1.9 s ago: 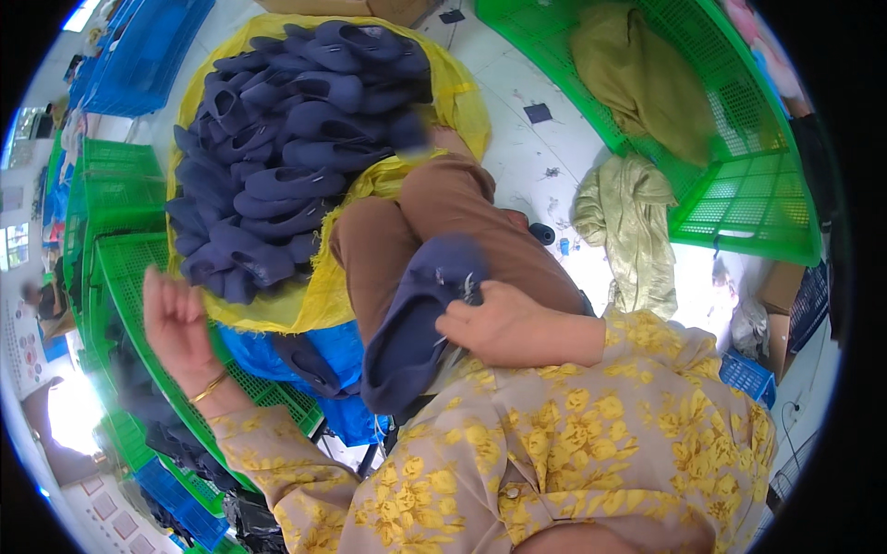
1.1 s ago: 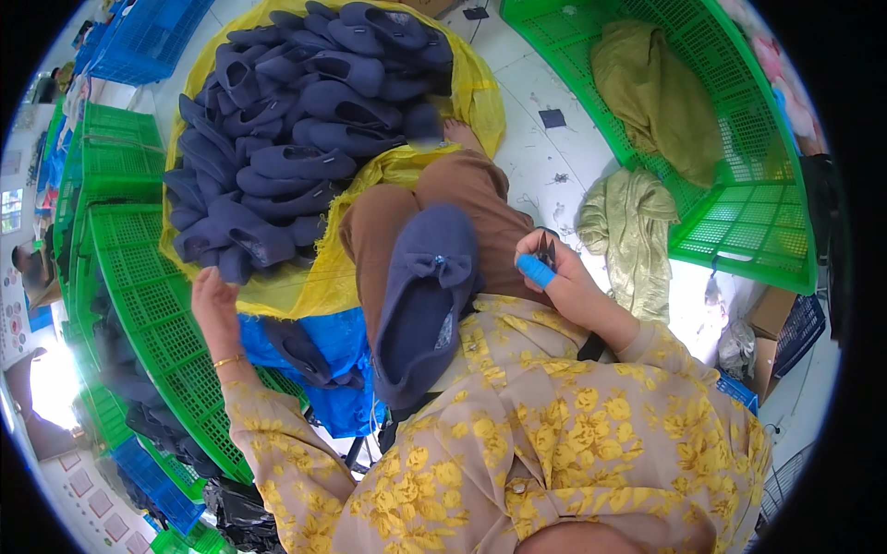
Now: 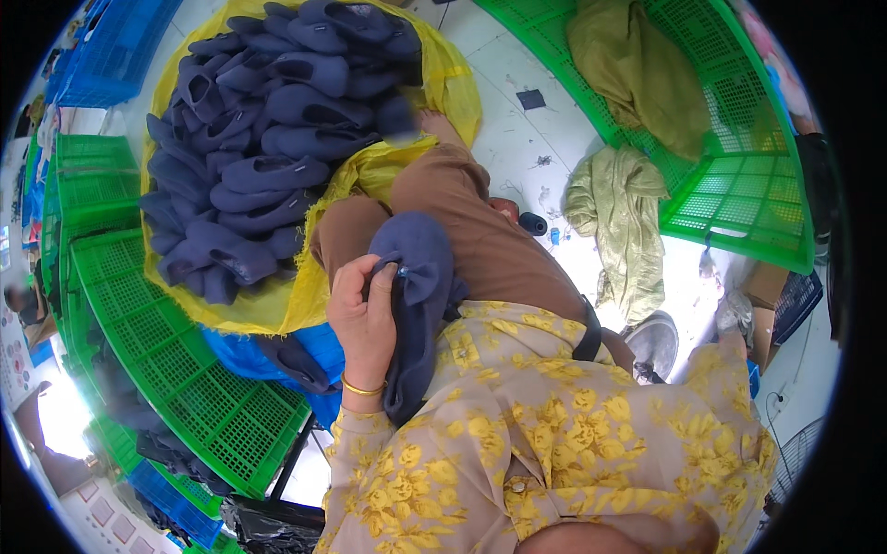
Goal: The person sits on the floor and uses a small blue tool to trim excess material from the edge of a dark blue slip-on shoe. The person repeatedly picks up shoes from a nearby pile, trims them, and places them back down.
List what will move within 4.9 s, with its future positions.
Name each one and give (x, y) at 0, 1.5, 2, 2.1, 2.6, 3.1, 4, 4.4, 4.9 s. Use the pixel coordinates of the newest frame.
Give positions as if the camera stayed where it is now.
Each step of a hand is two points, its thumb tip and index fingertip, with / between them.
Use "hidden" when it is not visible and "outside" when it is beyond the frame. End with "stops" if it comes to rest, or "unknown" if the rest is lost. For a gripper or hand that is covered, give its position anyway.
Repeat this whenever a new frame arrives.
dark blue slip-on shoe with bow: (414, 305) (436, 290) (445, 276) (447, 277) (429, 304) stops
black thread snips: hidden (545, 232) (584, 239) (574, 237) (502, 241) (490, 248) stops
left hand: (387, 267)/(382, 261) (413, 243)/(403, 263) (443, 266)/(425, 253) (449, 266)/(432, 253) (417, 256)/(417, 252) (416, 252)/(420, 249) (416, 248)/(426, 251) stops
right hand: (720, 283)/(718, 283) (505, 244)/(538, 253) (560, 235)/(563, 248) (564, 234)/(566, 236) (462, 279)/(454, 270) (458, 275)/(457, 271) (454, 276)/(447, 263) (461, 275)/(453, 262) (458, 266)/(452, 249)

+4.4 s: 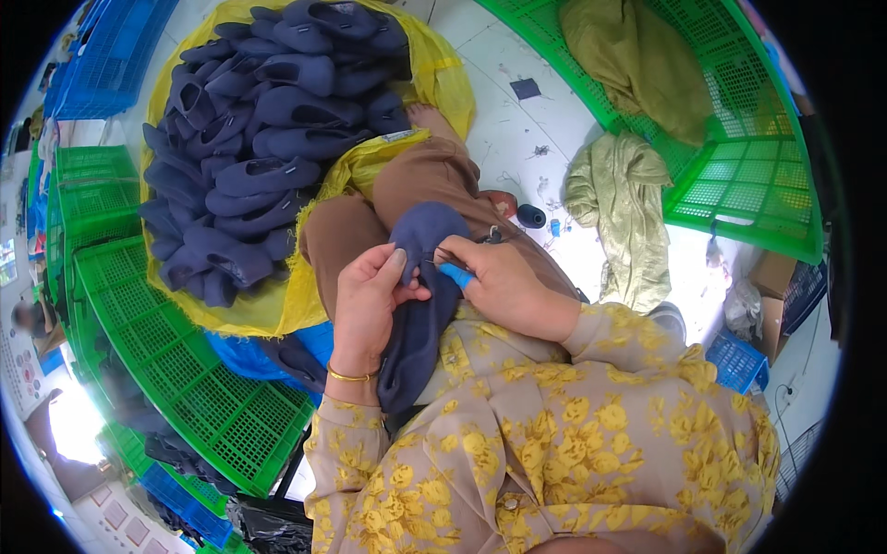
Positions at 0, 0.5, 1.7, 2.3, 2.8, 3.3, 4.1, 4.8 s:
dark blue slip-on shoe with bow: (421, 305) (419, 307) (435, 282) (432, 287) (431, 288) (436, 282) (431, 276) (425, 282)
black thread snips: (484, 245) (479, 240) hidden (495, 250) (498, 224) (516, 323) (519, 246) (474, 228)
left hand: (400, 249)/(413, 251) (403, 250)/(416, 249) (412, 244)/(417, 247) (404, 246)/(411, 247) (413, 252)/(411, 252) (407, 260)/(402, 250) (431, 305)/(429, 308) (424, 298)/(427, 294)
right hand: (449, 272)/(440, 260) (446, 264)/(439, 247) (817, 237)/(818, 233) (463, 288)/(477, 289) (456, 240)/(496, 251) (482, 361)/(499, 353) (518, 259)/(489, 245) (444, 231)/(439, 225)

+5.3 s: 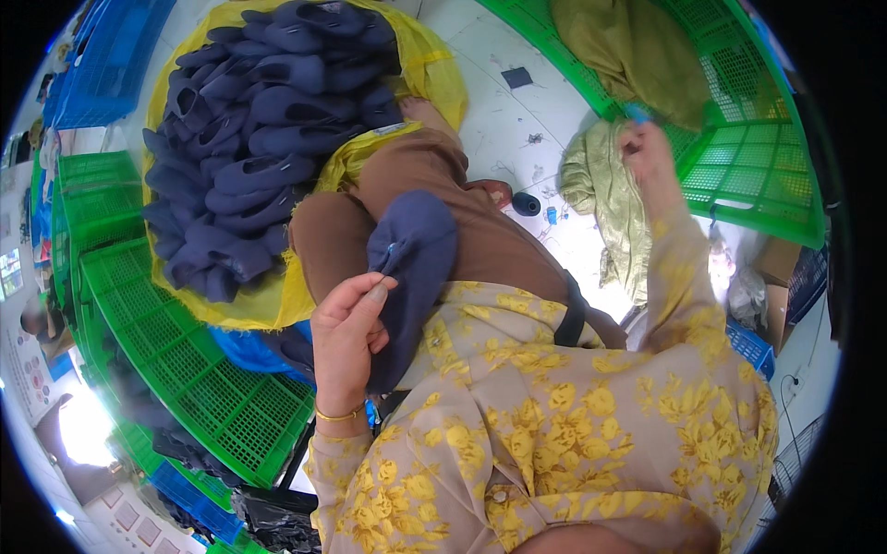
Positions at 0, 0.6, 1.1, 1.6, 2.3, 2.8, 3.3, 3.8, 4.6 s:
dark blue slip-on shoe with bow: (413, 277) (416, 275) (416, 274) (424, 273) (425, 271) (417, 258) (415, 279) (416, 289) (426, 265)
black thread snips: (500, 181) (541, 152) (565, 164) (582, 164) (549, 189) (497, 282) (446, 265) (456, 255) (585, 137)
sewing needle with thread: hidden hidden hidden hidden hidden (451, 281) (438, 279) (424, 277) hidden
left hand: (378, 286)/(388, 279) (384, 287)/(378, 288) (393, 262)/(367, 258) (404, 253)/(397, 240) (400, 247)/(398, 236) (432, 281)/(430, 283) (396, 292)/(397, 287) (405, 282)/(408, 280) (419, 284)/(417, 284)
right hand: (631, 124)/(628, 112) (513, 161)/(532, 173) (537, 169)/(556, 190) (553, 167)/(566, 181) (538, 190)/(532, 175) (474, 306)/(460, 291) (463, 271)/(416, 269) (454, 277)/(431, 275) (580, 139)/(565, 131)

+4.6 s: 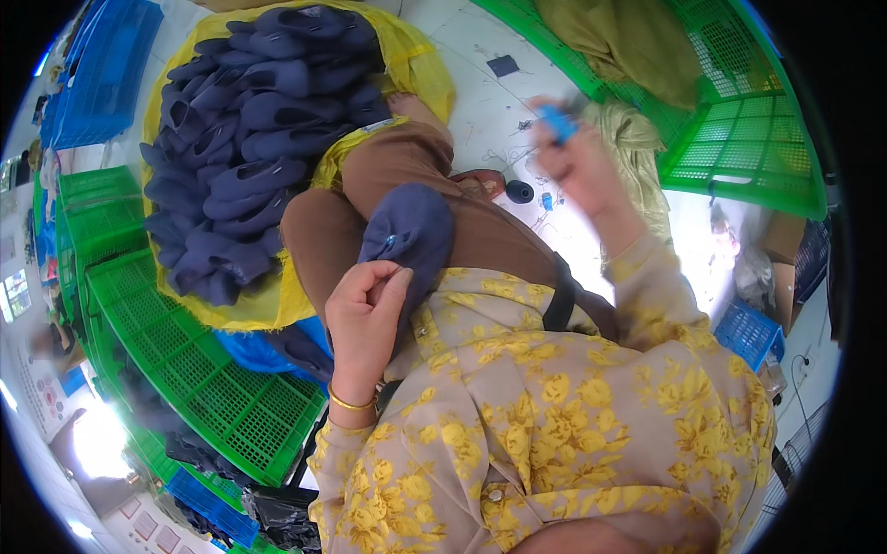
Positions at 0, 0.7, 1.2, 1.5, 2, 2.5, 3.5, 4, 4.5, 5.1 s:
dark blue slip-on shoe with bow: (409, 256) (412, 249) (410, 250) (412, 247) (413, 242) (408, 235) (402, 235) (405, 241) stops
black thread snips: (565, 118) (484, 218) (486, 238) (511, 200) (505, 199) (514, 173) hidden hidden hidden hidden
left hand: (402, 276)/(401, 276) (395, 263)/(391, 261) (393, 267)/(389, 267) (399, 267)/(395, 266) (400, 253)/(403, 255) (399, 242)/(406, 233) (386, 234)/(383, 232) (385, 242)/(381, 238) (388, 253)/(383, 248) (408, 289)/(405, 289)
right hand: (560, 120)/(545, 113) (460, 239)/(468, 237) (461, 253)/(455, 234) (482, 219)/(496, 226) (483, 214)/(491, 216) (511, 176)/(516, 181) (429, 251)/(420, 231) (422, 251)/(415, 233) (416, 252)/(411, 236) (454, 251)/(456, 233)

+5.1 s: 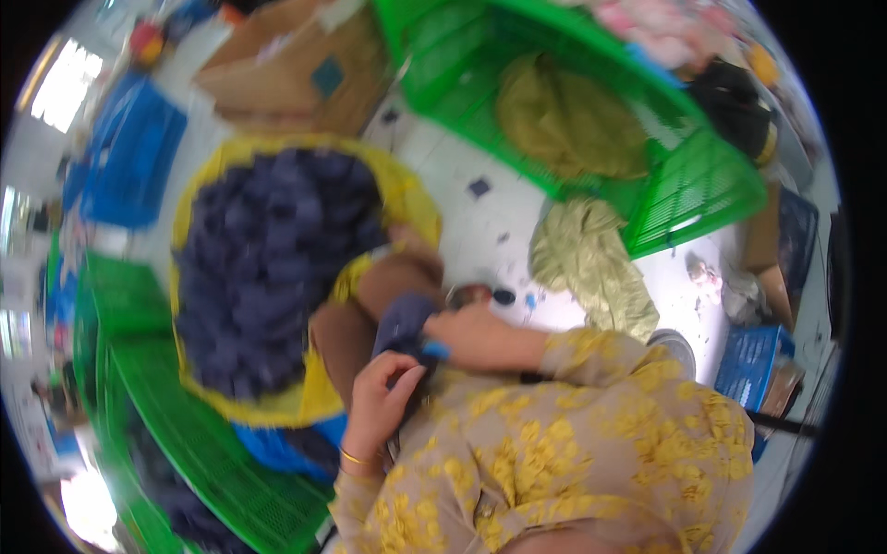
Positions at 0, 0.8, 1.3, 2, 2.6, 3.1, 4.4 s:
dark blue slip-on shoe with bow: (405, 339) (377, 362) (365, 364) (357, 364) (149, 524) hidden hidden
plain dark blue slip-on shoe: (313, 446) (313, 446) (313, 446) (313, 446) (313, 446) (326, 459) (313, 464)
black thread snips: hidden (424, 313) (390, 308) (430, 285) (449, 264) hidden (448, 288)
left hand: (411, 371)/(408, 372) (352, 373)/(346, 376) (345, 364)/(337, 366) (398, 429)/(382, 417) (165, 538)/(166, 544) (355, 459)/(342, 460) (310, 494)/(309, 495)
right hand: (445, 342)/(445, 329) (395, 329)/(405, 318) (371, 330)/(370, 314) (415, 288)/(415, 285) (439, 266)/(436, 262) (664, 156)/(666, 162) (425, 300)/(431, 302)

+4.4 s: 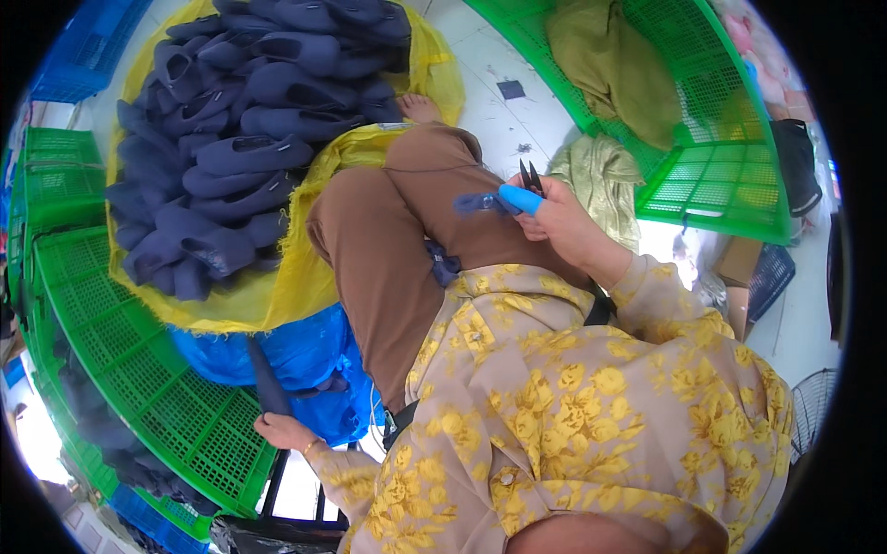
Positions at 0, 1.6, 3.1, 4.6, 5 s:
plain dark blue slip-on shoe: (269, 381) (415, 241) stops
black thread snips: (531, 183) (530, 273) (550, 264) (533, 322) (530, 313)
small dark blue fabric bow: (478, 204) (488, 297) (474, 319) (467, 347) (471, 359)
sewing needle with thread: hidden hidden (510, 276) (480, 337) (480, 346)
left hand: (266, 420)/(264, 420) (473, 283)/(472, 286) (465, 323)/(461, 306) (444, 359)/(437, 353) (447, 366)/(436, 364)
right hand: (498, 190)/(499, 195) (497, 319)/(492, 284) (528, 284)/(514, 271) (533, 326)/(499, 326) (533, 336)/(501, 339)

